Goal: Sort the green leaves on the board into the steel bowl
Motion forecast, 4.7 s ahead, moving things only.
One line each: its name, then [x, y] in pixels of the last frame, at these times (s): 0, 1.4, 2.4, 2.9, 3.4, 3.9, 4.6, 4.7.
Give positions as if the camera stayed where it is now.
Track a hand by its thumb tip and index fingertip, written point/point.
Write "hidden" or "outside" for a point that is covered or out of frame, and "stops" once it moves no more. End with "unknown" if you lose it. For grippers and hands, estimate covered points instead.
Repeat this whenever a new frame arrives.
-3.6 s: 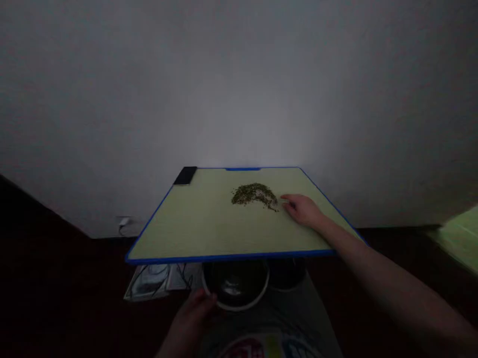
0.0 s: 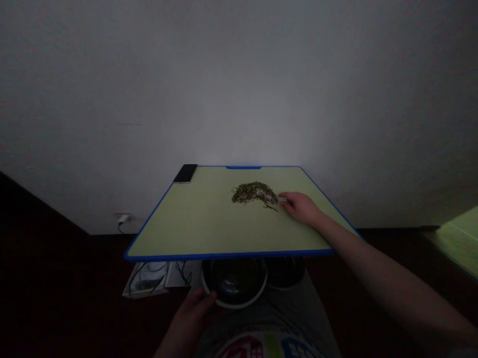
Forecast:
small clear plastic scraper: [280, 201] [277, 199] [276, 199] [278, 200] [276, 199] [276, 199] [269, 201] [269, 202]
right hand: [282, 203]/[278, 196] [278, 200]/[273, 195] [278, 200]/[273, 195] [280, 202]/[275, 196] [278, 200]/[274, 195] [277, 200]/[272, 195] [272, 200]/[266, 195] [272, 201]/[265, 196]

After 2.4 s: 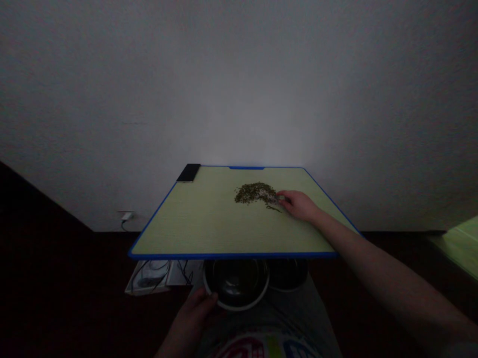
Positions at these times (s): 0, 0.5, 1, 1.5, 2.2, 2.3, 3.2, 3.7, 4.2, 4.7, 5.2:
steel bowl: [236, 283] [236, 283] [236, 283] [236, 285] [237, 284] [236, 284] [237, 283] [238, 283] [242, 285] [247, 286] [246, 286]
small clear plastic scraper: [279, 200] [280, 201] [278, 200] [278, 200] [272, 202] [271, 203] [264, 219] [257, 229] [257, 231] [257, 239] [252, 247]
small batch of green leaf bits: [273, 208] [273, 208] [273, 208] [273, 208] [271, 209] [271, 210] [264, 226] [258, 238] [257, 240] [255, 246] [250, 256]
left hand: [219, 292]/[221, 287] [219, 290]/[221, 282] [220, 291]/[223, 287] [220, 292]/[221, 289] [219, 292]/[221, 286] [219, 292]/[222, 285] [220, 290]/[221, 285] [221, 290]/[222, 283] [224, 292]/[228, 284] stops
right hand: [280, 201]/[275, 195] [282, 203]/[277, 197] [280, 201]/[276, 196] [280, 201]/[275, 196] [275, 201]/[269, 196] [274, 202]/[267, 196] [268, 216]/[262, 210] [261, 226]/[255, 219] [261, 228]/[257, 223] [262, 234]/[257, 228] [258, 244]/[251, 238]

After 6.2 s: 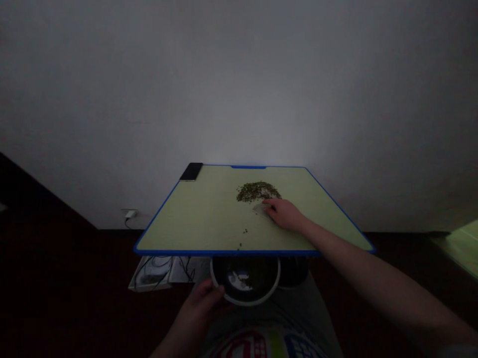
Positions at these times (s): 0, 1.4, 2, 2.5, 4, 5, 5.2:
small clear plastic scraper: [262, 207] [245, 247] [287, 210] [291, 203] [283, 203] stops
right hand: [265, 208]/[262, 203] [248, 248]/[239, 240] [290, 211]/[286, 205] [292, 203]/[290, 198] [283, 203]/[281, 198] [286, 202]/[285, 196] [286, 202]/[285, 196]

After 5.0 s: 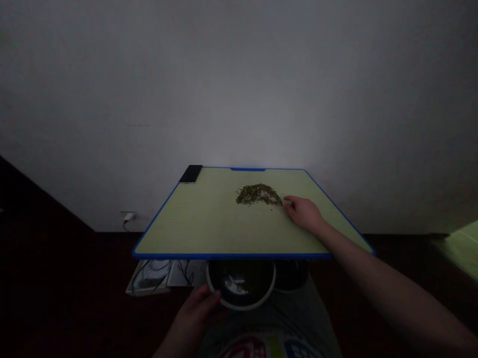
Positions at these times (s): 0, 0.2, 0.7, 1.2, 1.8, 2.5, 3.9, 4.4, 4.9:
right hand: [285, 204]/[284, 199] [285, 204]/[284, 199] [284, 204]/[281, 199] [282, 204]/[279, 198] [281, 203]/[280, 198] [282, 201]/[278, 196] [277, 202]/[272, 197] [279, 203]/[276, 198] [280, 203]/[277, 198]

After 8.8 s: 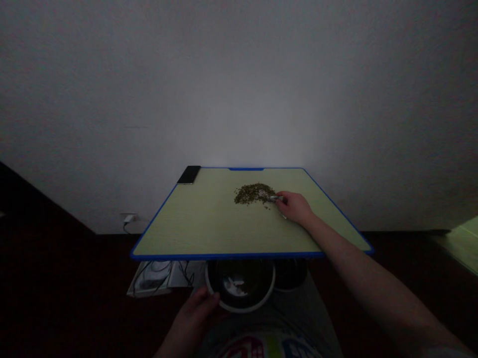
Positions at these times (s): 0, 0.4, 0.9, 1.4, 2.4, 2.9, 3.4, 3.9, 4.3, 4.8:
small clear plastic scraper: [276, 200] [275, 199] [278, 200] [275, 200] [269, 197] [267, 197] [267, 198] [265, 198] stops
right hand: [278, 200]/[275, 196] [276, 201]/[273, 198] [280, 202]/[277, 197] [277, 201]/[274, 196] [272, 197]/[269, 193] [270, 198]/[266, 194] [270, 198]/[266, 194] [269, 199]/[265, 194] [268, 198]/[264, 193] [265, 199]/[260, 195]

